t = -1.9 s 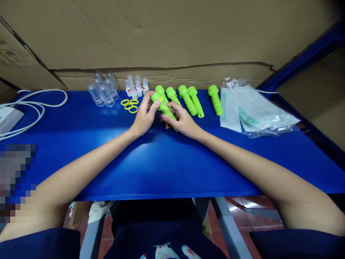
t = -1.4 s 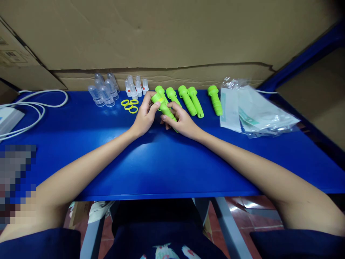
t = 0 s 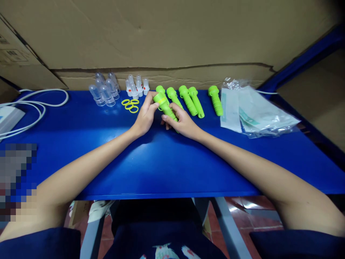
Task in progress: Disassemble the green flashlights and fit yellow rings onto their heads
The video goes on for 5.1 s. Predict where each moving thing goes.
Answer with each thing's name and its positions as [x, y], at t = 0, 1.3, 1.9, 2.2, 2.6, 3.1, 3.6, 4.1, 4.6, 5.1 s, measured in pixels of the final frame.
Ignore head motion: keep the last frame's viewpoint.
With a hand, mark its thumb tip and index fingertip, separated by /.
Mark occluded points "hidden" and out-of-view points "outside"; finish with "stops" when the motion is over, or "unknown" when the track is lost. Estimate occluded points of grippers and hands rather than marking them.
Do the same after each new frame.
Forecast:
left hand: [159, 101]/[160, 100] [164, 104]/[163, 99] [163, 103]/[162, 99] [160, 103]/[163, 99] [158, 103]/[163, 98] [158, 102]/[162, 98] [157, 104]/[163, 98] [158, 102]/[160, 96] [161, 102]/[161, 96] [166, 109]/[164, 96]

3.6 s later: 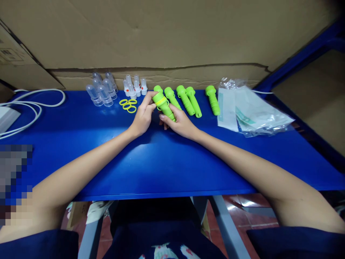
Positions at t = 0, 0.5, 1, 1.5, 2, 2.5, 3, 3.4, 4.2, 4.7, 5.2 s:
left hand: [155, 104]/[160, 98] [156, 102]/[157, 96] [158, 102]/[158, 95] [163, 108]/[162, 96] [161, 102]/[161, 100] [160, 103]/[161, 99] [161, 102]/[161, 100] [161, 101]/[161, 100] [159, 98]/[161, 101] [159, 99]/[160, 101] [156, 97]/[159, 101]

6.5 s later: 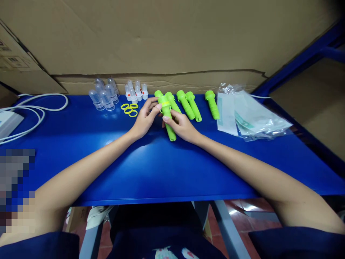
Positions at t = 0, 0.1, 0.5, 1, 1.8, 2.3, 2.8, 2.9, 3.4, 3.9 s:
green flashlight: [168, 117] [169, 113] [199, 88] [202, 102] [205, 106] stops
green flashlight: [194, 106] [194, 106] [194, 106] [194, 106] [194, 106] [194, 107] [200, 94] [202, 87] [169, 109] [169, 107]
yellow ring: [165, 104] [167, 99] [204, 70] [202, 91] hidden hidden hidden hidden hidden hidden
yellow ring: [134, 106] [134, 106] [134, 106] [134, 106] hidden hidden hidden hidden [152, 101] [153, 103]
left hand: [162, 103]/[161, 101] [161, 102]/[161, 102] [159, 102]/[161, 103] [159, 103]/[163, 108] [144, 107]/[145, 101] [140, 107]/[144, 107] [149, 97]/[143, 100] [148, 94]/[143, 99] [156, 96]/[155, 104] [150, 96]/[152, 101]
right hand: [161, 118]/[163, 121] [163, 114]/[167, 115] [194, 85]/[206, 59] [199, 102]/[203, 83] [194, 97]/[196, 97] [188, 102]/[193, 96] [195, 86]/[198, 82] [199, 82]/[199, 76] [171, 113]/[161, 106] [172, 110]/[165, 102]

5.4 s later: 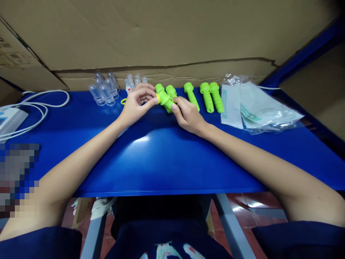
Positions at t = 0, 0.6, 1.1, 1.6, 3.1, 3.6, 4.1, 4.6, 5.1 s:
green flashlight: [169, 104] [167, 119] [169, 116] [166, 117] [159, 129] [167, 126] [166, 127] [166, 127] [163, 130]
yellow ring: [158, 98] [158, 96] [158, 95] [152, 99] [165, 107] [165, 105] [163, 105] [161, 105] [160, 107]
left hand: [160, 102]/[156, 100] [157, 95]/[158, 100] [161, 101]/[160, 99] [168, 107]/[158, 102] [167, 115]/[170, 112] [170, 108]/[170, 110] [171, 113]/[168, 108] [170, 116]/[166, 107] [169, 120]/[165, 110]
right hand: [171, 107]/[166, 107] [161, 116]/[164, 115] [163, 112]/[169, 113] [166, 108]/[168, 117] [167, 114]/[169, 110] [170, 105]/[168, 110] [169, 108]/[166, 108] [169, 109]/[165, 105] [167, 114]/[167, 108]

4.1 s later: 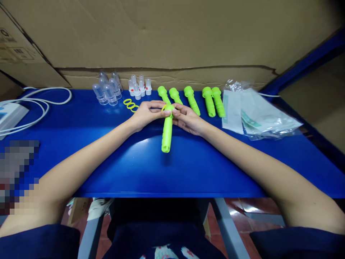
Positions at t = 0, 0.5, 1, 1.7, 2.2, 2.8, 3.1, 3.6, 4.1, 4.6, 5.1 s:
green flashlight: [168, 129] [168, 128] [165, 131] [167, 130] [161, 129] [156, 125] [156, 124] [155, 122] stops
left hand: [174, 115]/[171, 110] [173, 118]/[168, 109] [172, 122]/[167, 112] [175, 119]/[168, 109] [171, 117]/[167, 97] [173, 110]/[166, 106] [176, 110]/[166, 106] [170, 119]/[167, 106] [167, 121]/[166, 107] [162, 124]/[162, 108] [165, 122]/[164, 107]
right hand: [172, 110]/[168, 110] [172, 111]/[168, 107] [170, 116]/[170, 110] [173, 113]/[171, 108] [171, 114]/[172, 109] [167, 116]/[171, 109] [166, 114]/[171, 108] [168, 111]/[171, 108] [166, 118]/[174, 110] stops

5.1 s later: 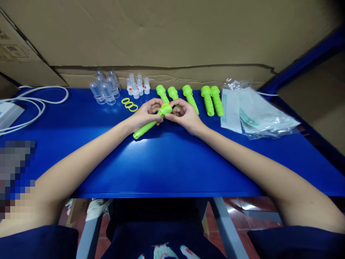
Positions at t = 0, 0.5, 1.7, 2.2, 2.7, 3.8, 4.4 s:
left hand: [164, 121]/[163, 106] [165, 122]/[164, 107] [164, 122]/[159, 109] [164, 119]/[156, 109] [164, 116]/[156, 105] [167, 118]/[161, 107] [170, 110]/[165, 105]
right hand: [164, 120]/[170, 108] [163, 121]/[172, 111] [159, 122]/[172, 117] [160, 119]/[169, 117] [162, 114]/[166, 115] [163, 109]/[168, 116] [169, 109]/[170, 111]

